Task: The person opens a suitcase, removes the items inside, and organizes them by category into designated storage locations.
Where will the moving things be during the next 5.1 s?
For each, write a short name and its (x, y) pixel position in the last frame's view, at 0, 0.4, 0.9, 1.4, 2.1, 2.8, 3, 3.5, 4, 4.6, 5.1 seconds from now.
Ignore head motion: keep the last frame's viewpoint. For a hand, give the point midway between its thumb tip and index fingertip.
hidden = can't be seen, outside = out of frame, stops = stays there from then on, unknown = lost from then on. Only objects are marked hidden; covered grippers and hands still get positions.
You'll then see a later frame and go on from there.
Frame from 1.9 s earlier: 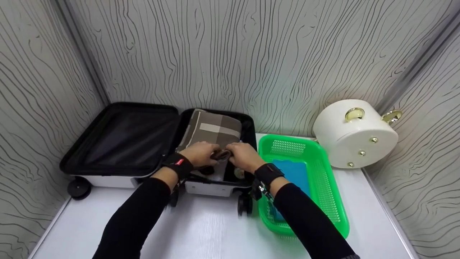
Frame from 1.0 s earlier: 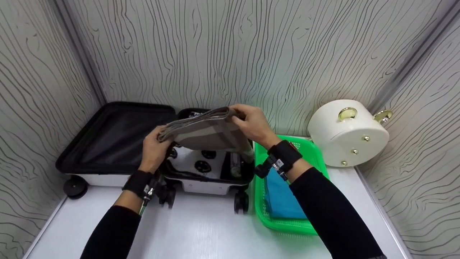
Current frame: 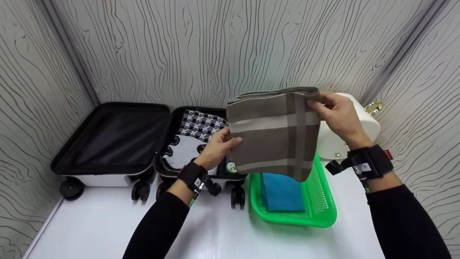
brown plaid scarf: (273, 133) (301, 138) (296, 169) (288, 169) (282, 174) (283, 166) stops
left hand: (247, 139) (273, 143) (275, 160) (268, 156) (262, 158) (222, 164) (215, 170) (205, 172) (202, 161) (203, 158) (203, 156)
right hand: (313, 107) (346, 122) (332, 144) (317, 143) (294, 151) (253, 169) (249, 174) (247, 175) (233, 164) (216, 164) (217, 158)

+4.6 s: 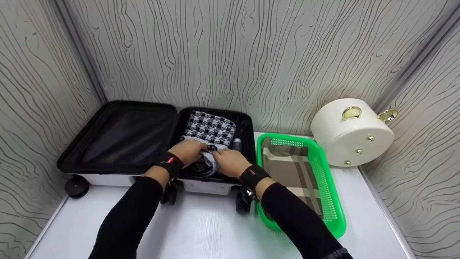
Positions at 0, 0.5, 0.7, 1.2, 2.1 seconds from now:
black and white smiley houndstooth scarf: (208, 140) (209, 139) (209, 143) (213, 136) (233, 132)
left hand: (209, 160) (209, 159) (206, 157) (190, 147) (211, 130)
right hand: (222, 168) (224, 161) (227, 151) (237, 130) (272, 114)

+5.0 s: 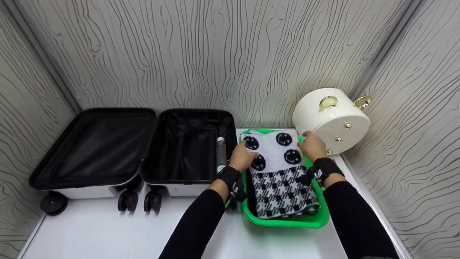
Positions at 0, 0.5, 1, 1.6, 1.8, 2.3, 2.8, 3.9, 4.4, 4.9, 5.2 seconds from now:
black and white smiley houndstooth scarf: (280, 173) (277, 173) (265, 184) stops
green plastic basket: (284, 180) (284, 180) (284, 180) (284, 180) (284, 180) (281, 178) (282, 179) (275, 151) stops
left hand: (258, 153) (268, 171) (238, 175) (193, 186) (191, 187) (191, 187) (191, 192) (191, 192) (191, 194) (191, 191) (191, 190)
right hand: (305, 145) (289, 165) (288, 164) (288, 200) (288, 215) (289, 230) (290, 230) (284, 191) (276, 190) (305, 151) (326, 128)

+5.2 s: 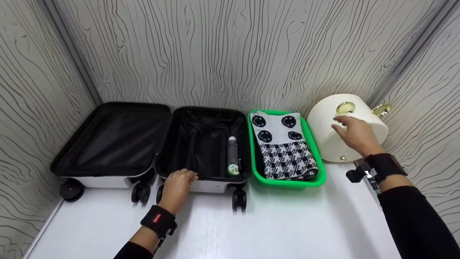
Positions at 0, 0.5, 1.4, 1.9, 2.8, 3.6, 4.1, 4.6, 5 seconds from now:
cream drawer organizer with gold ears: (347, 127) (341, 127) (337, 126) (345, 134) (362, 163) (374, 196) (371, 212) (368, 217) (363, 221)
left hand: (203, 182) (203, 181) (203, 181) (203, 181) (207, 181) (301, 187) (349, 195) (359, 198) (349, 200)
right hand: (338, 128) (350, 110) (345, 107) (350, 116) (366, 144) (368, 158) (366, 164) (361, 168) (352, 168)

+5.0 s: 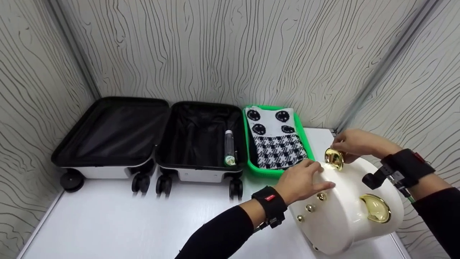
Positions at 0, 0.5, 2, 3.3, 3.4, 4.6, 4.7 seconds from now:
cream drawer organizer with gold ears: (346, 204) (343, 206) (301, 202) stops
left hand: (333, 184) (352, 215) (279, 198) (190, 169) (191, 169) (268, 194) (261, 193)
right hand: (337, 156) (338, 163) (295, 159) (313, 180) (314, 180) (316, 182) (317, 183)

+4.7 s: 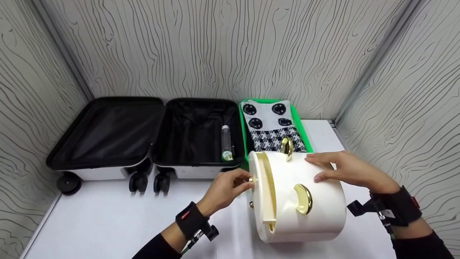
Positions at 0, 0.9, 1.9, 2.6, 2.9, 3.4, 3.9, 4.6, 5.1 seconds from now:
left hand: (259, 188) (235, 170) (232, 144) stops

